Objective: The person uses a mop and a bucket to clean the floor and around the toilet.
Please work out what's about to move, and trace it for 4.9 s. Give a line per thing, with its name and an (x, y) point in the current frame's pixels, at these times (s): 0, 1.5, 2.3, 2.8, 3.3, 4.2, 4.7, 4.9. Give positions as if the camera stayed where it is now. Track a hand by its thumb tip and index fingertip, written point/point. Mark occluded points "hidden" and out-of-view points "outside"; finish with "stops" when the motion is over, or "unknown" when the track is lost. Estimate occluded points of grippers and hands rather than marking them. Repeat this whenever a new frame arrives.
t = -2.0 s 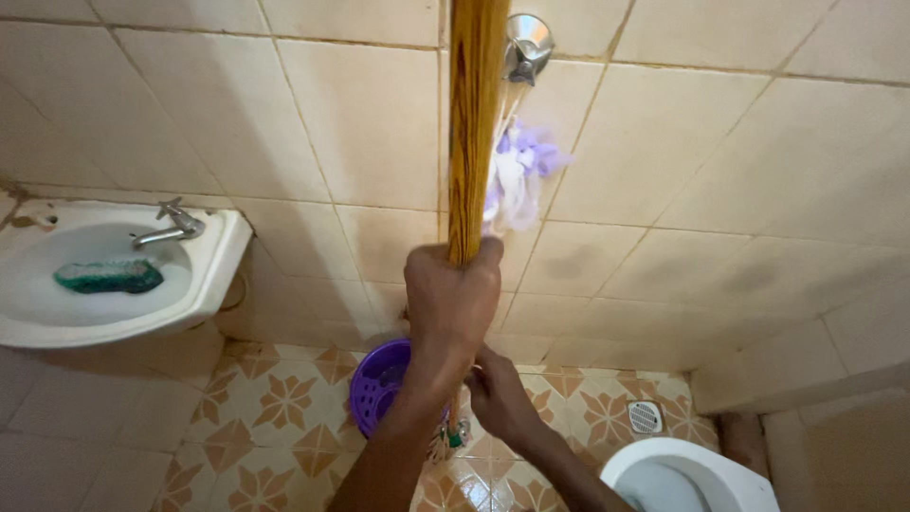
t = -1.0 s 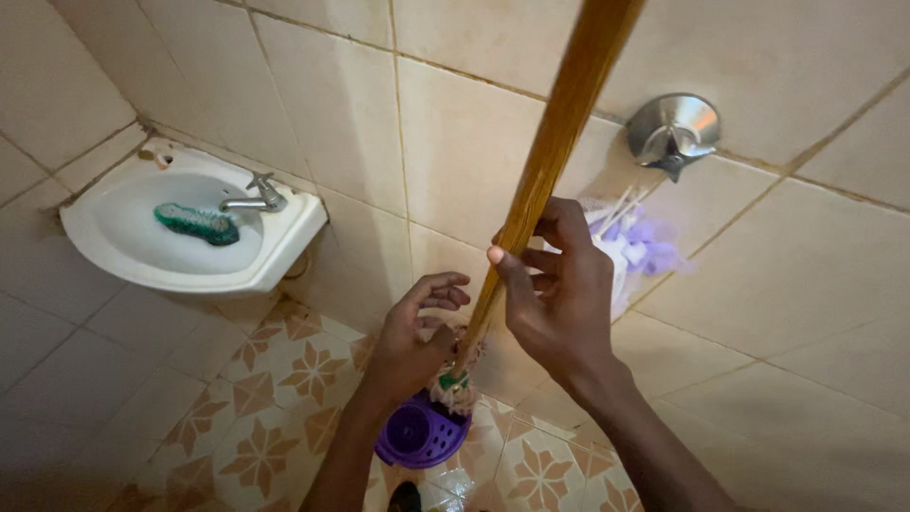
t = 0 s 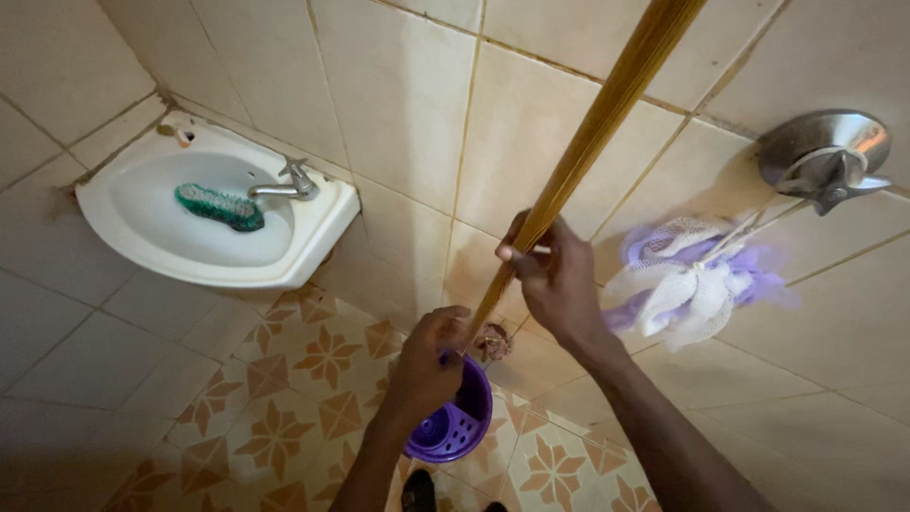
string mop with wooden handle: (500, 282) (487, 308) (442, 332) (475, 299) (452, 322) (490, 297) (489, 321) (487, 322)
left hand: (454, 355)/(461, 313) (477, 348)/(489, 316) (478, 351)/(460, 343) (488, 387)/(482, 368) (462, 351)/(446, 333) (488, 348)/(477, 343) (483, 353)/(475, 356) (484, 353)/(477, 357)
right hand: (502, 249)/(515, 231) (475, 305)/(477, 255) (418, 359)/(426, 327) (415, 291)/(455, 342) (385, 345)/(428, 358) (449, 267)/(472, 315) (449, 288)/(479, 340) (442, 287)/(469, 334)

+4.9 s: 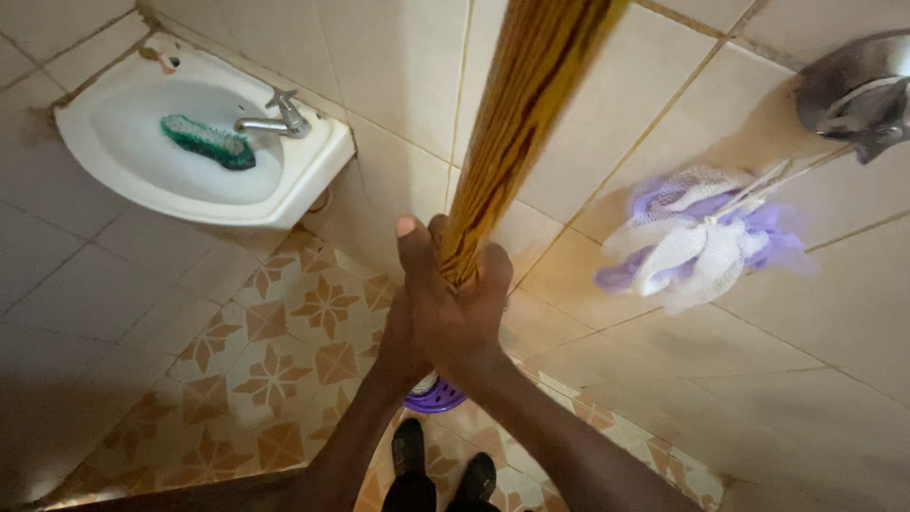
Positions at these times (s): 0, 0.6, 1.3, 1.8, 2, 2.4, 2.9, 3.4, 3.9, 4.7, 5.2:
string mop with wooden handle: (459, 270) (285, 239) (280, 195) (336, 178) (337, 169) (412, 281) stops
purple mop bucket with wringer: (432, 384) (432, 384) (432, 384) (432, 384) (432, 384) (432, 384) (432, 384) (432, 384) (432, 384) (450, 332) (457, 334)
left hand: (464, 306)/(456, 310) (244, 117)/(272, 190) (277, 110)/(289, 160) (355, 154)/(354, 171) (360, 154)/(322, 137) (371, 217)/(327, 183) (388, 281)/(386, 260) (395, 293)/(391, 274) (392, 314)/(392, 306) (411, 348)/(400, 335) (401, 356)/(398, 341)
right hand: (405, 225)/(433, 280) (478, 276)/(480, 254) (481, 317)/(478, 310) (517, 370)/(515, 367) (516, 366)/(513, 363) (499, 329)/(502, 328) (496, 292)/(500, 277) (484, 296)/(500, 291) (456, 364)/(453, 337) (460, 392)/(449, 368) (454, 390)/(446, 381)

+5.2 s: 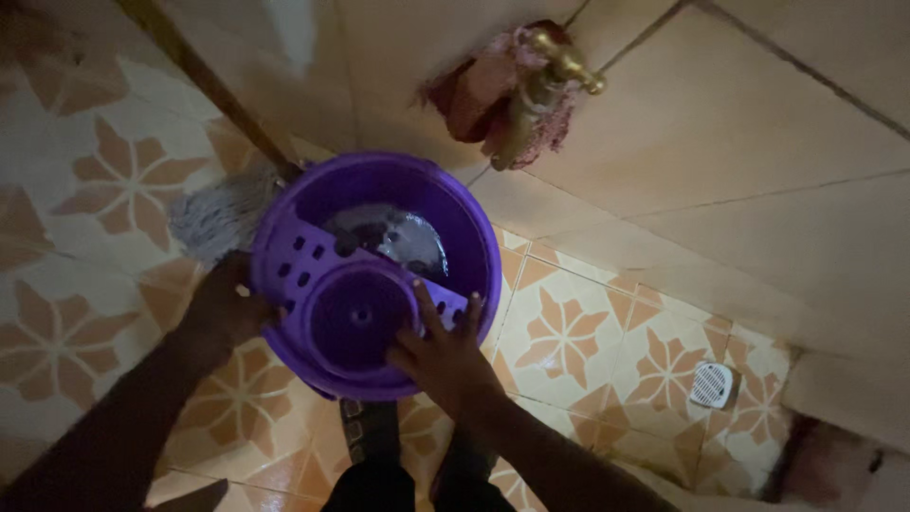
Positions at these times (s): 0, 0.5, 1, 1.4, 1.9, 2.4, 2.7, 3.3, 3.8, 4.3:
purple mop bucket with wringer: (375, 274) (484, 362) (625, 403) (705, 410) (745, 408) (746, 400) (744, 397) (738, 396) stops
left hand: (280, 306)/(268, 273) (403, 340)/(401, 316) (568, 366)/(563, 342) (675, 354)/(669, 348) (751, 365)/(729, 333) (764, 361)/(753, 326) (768, 363)/(757, 330) (786, 361)/(780, 327) (773, 367)/(765, 335) (773, 365)/(763, 334)
right hand: (410, 369)/(389, 352) (503, 465)/(493, 432) (607, 489)/(615, 468) (670, 478)/(683, 457) (708, 462)/(715, 438) (715, 472)/(725, 428) (731, 470)/(728, 428) (732, 462)/(728, 439) (727, 455)/(728, 442) (727, 464)/(724, 447)

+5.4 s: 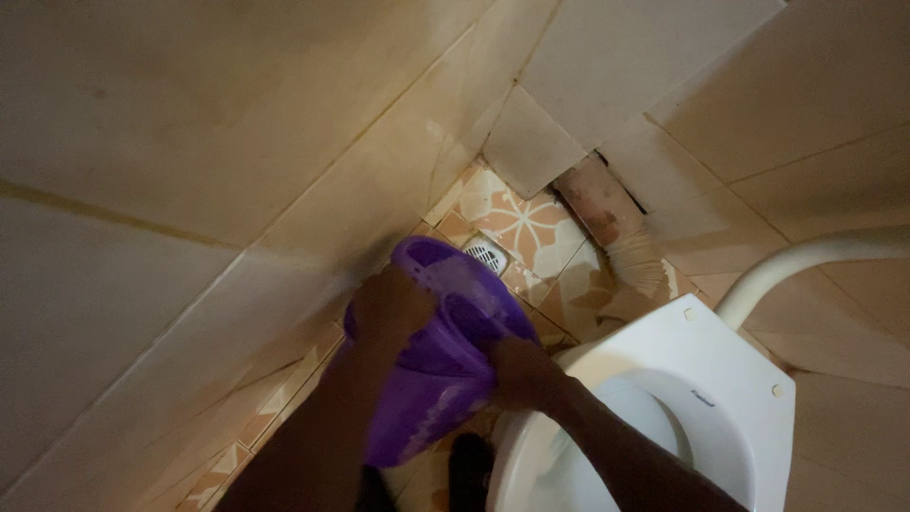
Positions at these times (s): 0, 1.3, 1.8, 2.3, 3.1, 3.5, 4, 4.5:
purple mop bucket with wringer: (438, 350) (423, 358) (420, 360) (420, 366) (419, 373) (422, 378) stops
left hand: (423, 302)/(400, 278) (431, 297)/(404, 277) (432, 295)/(404, 278) (432, 289)/(399, 268) (428, 281)/(411, 273) (431, 285)/(413, 276) (438, 276)/(415, 266) (442, 256)/(412, 244)
right hand: (484, 390)/(475, 360) (487, 378)/(477, 358) (483, 373)/(476, 351) (487, 373)/(481, 353) (495, 368)/(481, 349) (493, 372)/(483, 357) (501, 368)/(484, 353) (505, 358)/(479, 339)

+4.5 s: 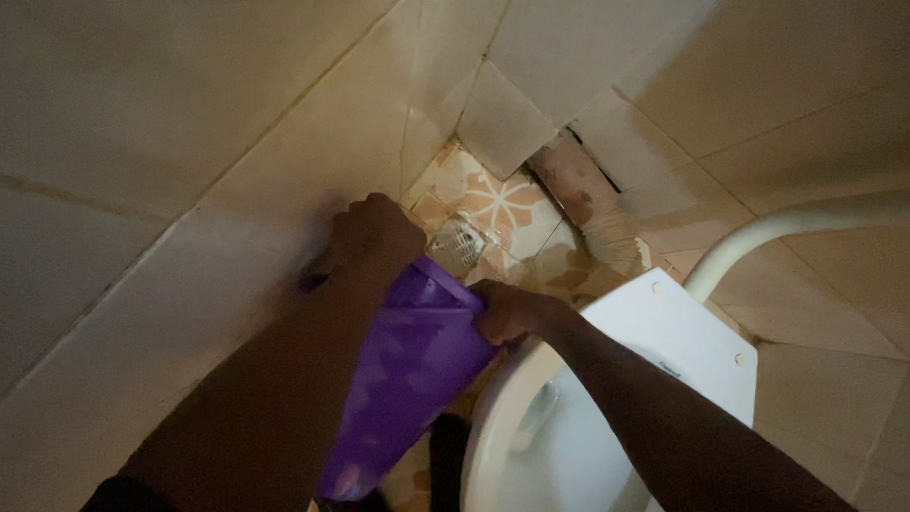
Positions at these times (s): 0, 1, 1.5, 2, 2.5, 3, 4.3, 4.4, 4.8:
purple mop bucket with wringer: (402, 363) (415, 310) (405, 341) (389, 372) (390, 393) (397, 389) outside outside outside
left hand: (411, 231)/(379, 221) (381, 275)/(352, 255) (382, 275)/(354, 249) (400, 278)/(380, 238) (402, 286)/(388, 241) (405, 291)/(389, 242) outside outside outside
right hand: (484, 330)/(458, 314) (451, 354)/(447, 330) (463, 350)/(456, 329) (473, 323)/(463, 318) (482, 340)/(465, 325) (487, 338)/(476, 324) outside outside outside

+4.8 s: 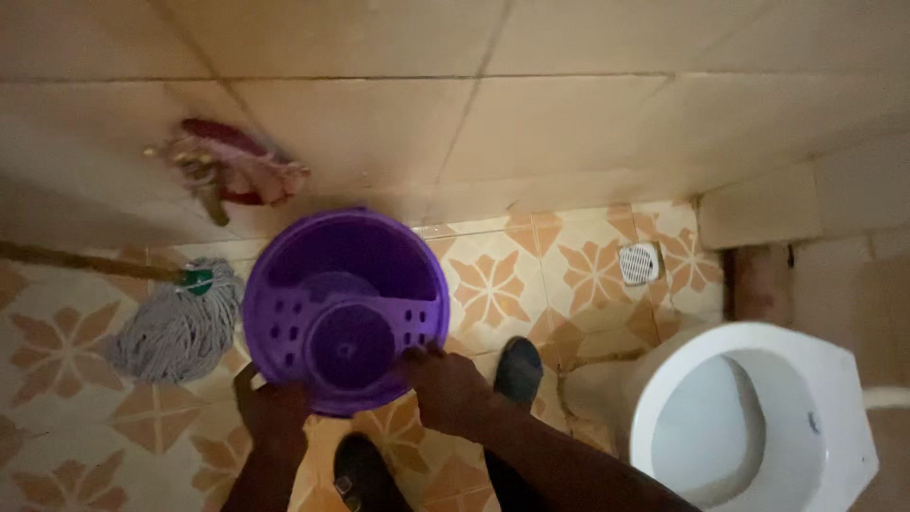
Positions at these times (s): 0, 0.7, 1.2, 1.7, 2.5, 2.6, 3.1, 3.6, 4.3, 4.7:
string mop with wooden handle: (92, 263) (92, 263) outside outside outside outside outside outside outside hidden
purple mop bucket with wringer: (347, 311) (307, 301) stops
left hand: (256, 365)/(291, 348) (52, 277)/(36, 258) outside outside (821, 505)/outside outside/(848, 484) outside outside outside unknown
right hand: (429, 396)/(401, 369) (407, 447)/(384, 422) (441, 488)/(417, 469) unknown

